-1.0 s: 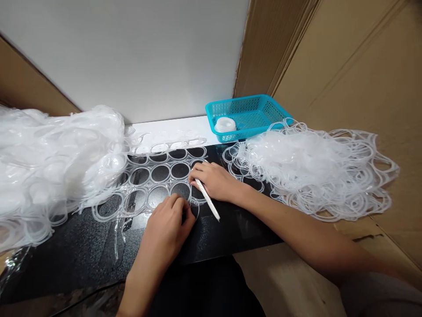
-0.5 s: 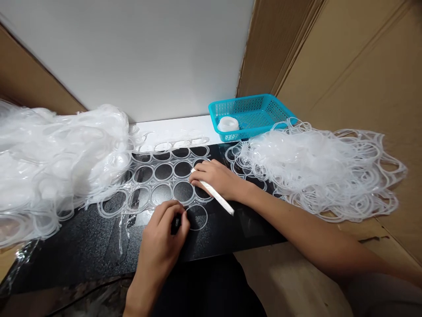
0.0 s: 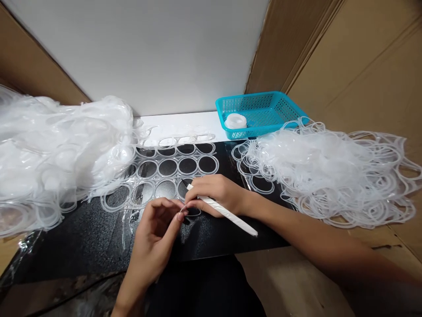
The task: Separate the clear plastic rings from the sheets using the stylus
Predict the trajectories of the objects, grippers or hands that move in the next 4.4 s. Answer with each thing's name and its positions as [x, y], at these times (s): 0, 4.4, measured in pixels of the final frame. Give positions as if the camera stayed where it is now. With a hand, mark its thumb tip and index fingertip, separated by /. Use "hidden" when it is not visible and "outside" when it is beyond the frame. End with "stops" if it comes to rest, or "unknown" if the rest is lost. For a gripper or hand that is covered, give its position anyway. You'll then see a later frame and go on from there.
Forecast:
white stylus: [223, 211] [250, 113]
clear plastic ring: [190, 209] [236, 114]
left hand: [181, 213]/[176, 207] [183, 223]/[189, 219]
right hand: [188, 205]/[188, 207] [242, 109]/[240, 111]

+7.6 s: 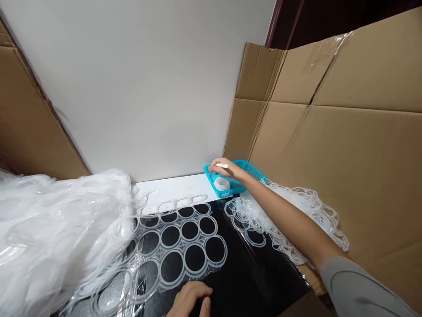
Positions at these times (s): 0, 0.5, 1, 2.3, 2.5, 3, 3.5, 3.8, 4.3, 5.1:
white stylus: [222, 166] [211, 232] [219, 240] [219, 243] [226, 261] [226, 233] [214, 240] [213, 238] [214, 236] [232, 232]
clear plastic sheet of rings: [169, 241] [169, 241] [173, 243] [177, 241] [177, 242] [178, 246] [178, 247] [178, 246] [178, 247] [183, 251]
right hand: [210, 169]/[210, 172] [193, 239]/[199, 260] [203, 264]/[199, 270] [206, 269]/[202, 276] [206, 272]/[200, 278] [204, 255]/[198, 256] [205, 272]/[205, 278] [205, 270]/[205, 275] [204, 266]/[203, 270] [211, 218]/[202, 216]

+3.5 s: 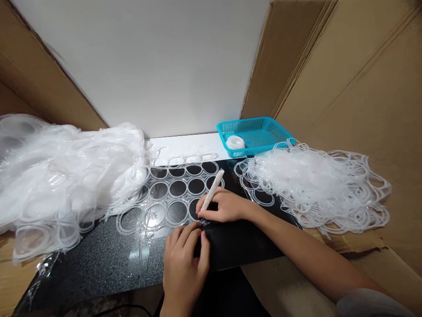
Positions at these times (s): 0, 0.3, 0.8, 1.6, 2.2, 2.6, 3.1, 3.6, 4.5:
white stylus: [212, 192] [211, 190] [212, 188] [231, 187] [232, 173] [231, 179] [222, 180] [218, 201] [224, 200]
clear plastic sheet of rings: [175, 193] [176, 192] [176, 193] [181, 196] [186, 195] [185, 195] [185, 195] [183, 194] [181, 195]
clear plastic ring: hidden hidden hidden [202, 237] [202, 242] [189, 219] [202, 207] stops
left hand: [203, 235]/[206, 233] [203, 235]/[207, 232] [204, 234]/[207, 234] [211, 239]/[214, 244] [212, 240]/[213, 249] [201, 217]/[194, 211] [216, 207]/[208, 202] [204, 200]/[205, 207] [202, 208]/[204, 209]
right hand: [199, 215]/[199, 219] [199, 213]/[200, 217] [199, 210]/[198, 213] [212, 173]/[203, 171] [216, 166]/[208, 165] [203, 185]/[194, 184] [201, 199]/[192, 197] [199, 191]/[192, 190] [201, 203]/[199, 206]

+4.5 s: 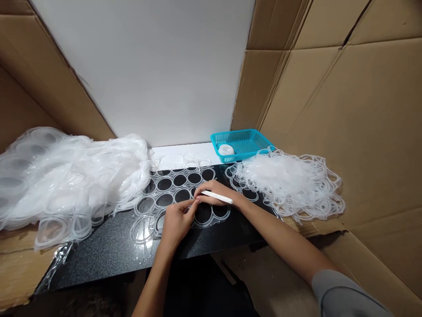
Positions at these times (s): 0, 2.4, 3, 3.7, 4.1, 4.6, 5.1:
white stylus: [216, 196] hidden [220, 142] [200, 201] [194, 199] [192, 195] [193, 201]
clear plastic ring: [196, 203] [220, 142] hidden hidden hidden hidden hidden
right hand: [197, 199]/[195, 202] [219, 144]/[221, 142] [196, 147]/[194, 155] [182, 213]/[176, 215] [180, 217]/[181, 213] [179, 212]/[182, 212] [181, 219]/[177, 220]

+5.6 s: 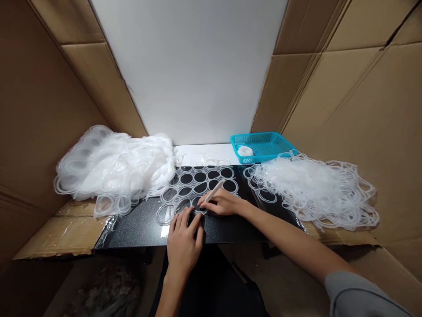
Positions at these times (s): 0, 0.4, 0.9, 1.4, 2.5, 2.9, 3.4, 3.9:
white stylus: [212, 194] [214, 188] [214, 190] [215, 208] [207, 176] [198, 200] [198, 199] [201, 226]
left hand: [197, 224]/[203, 213] [196, 225]/[203, 214] [197, 224]/[202, 214] [197, 223]/[201, 212] [191, 225]/[195, 216] [181, 228]/[183, 221] [179, 232]/[184, 224] [179, 233]/[185, 224]
right hand: [202, 206]/[198, 208] [201, 203]/[201, 207] [201, 204]/[200, 208] [202, 214]/[197, 215] [194, 185]/[194, 191] [184, 215]/[182, 218] [184, 215]/[183, 220] [184, 228]/[178, 228]

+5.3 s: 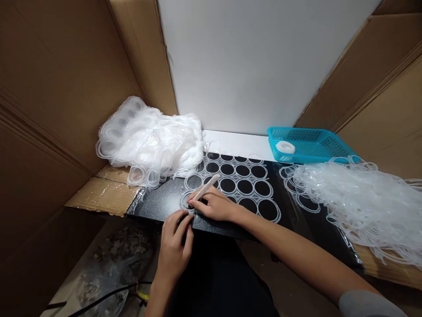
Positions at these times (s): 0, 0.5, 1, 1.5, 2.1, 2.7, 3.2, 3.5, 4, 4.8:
white stylus: [205, 189] [204, 193] [201, 206] [213, 152] [206, 167] [206, 169] [204, 183] [202, 186] [233, 150] [225, 169]
left hand: [188, 226]/[194, 215] [189, 226]/[195, 215] [189, 224]/[193, 215] [191, 228]/[193, 223] [195, 203]/[197, 196] [197, 203]/[198, 194] [198, 202]/[198, 192] [197, 202]/[198, 196] [197, 205]/[199, 198] [208, 202]/[211, 192]
right hand: [189, 203]/[187, 209] [189, 206]/[187, 211] [189, 198]/[186, 196] [201, 156]/[197, 159] [191, 181]/[188, 184] [191, 181]/[188, 185] [192, 187]/[187, 190] [192, 186]/[187, 187] [220, 152]/[215, 154] [209, 181]/[206, 185]

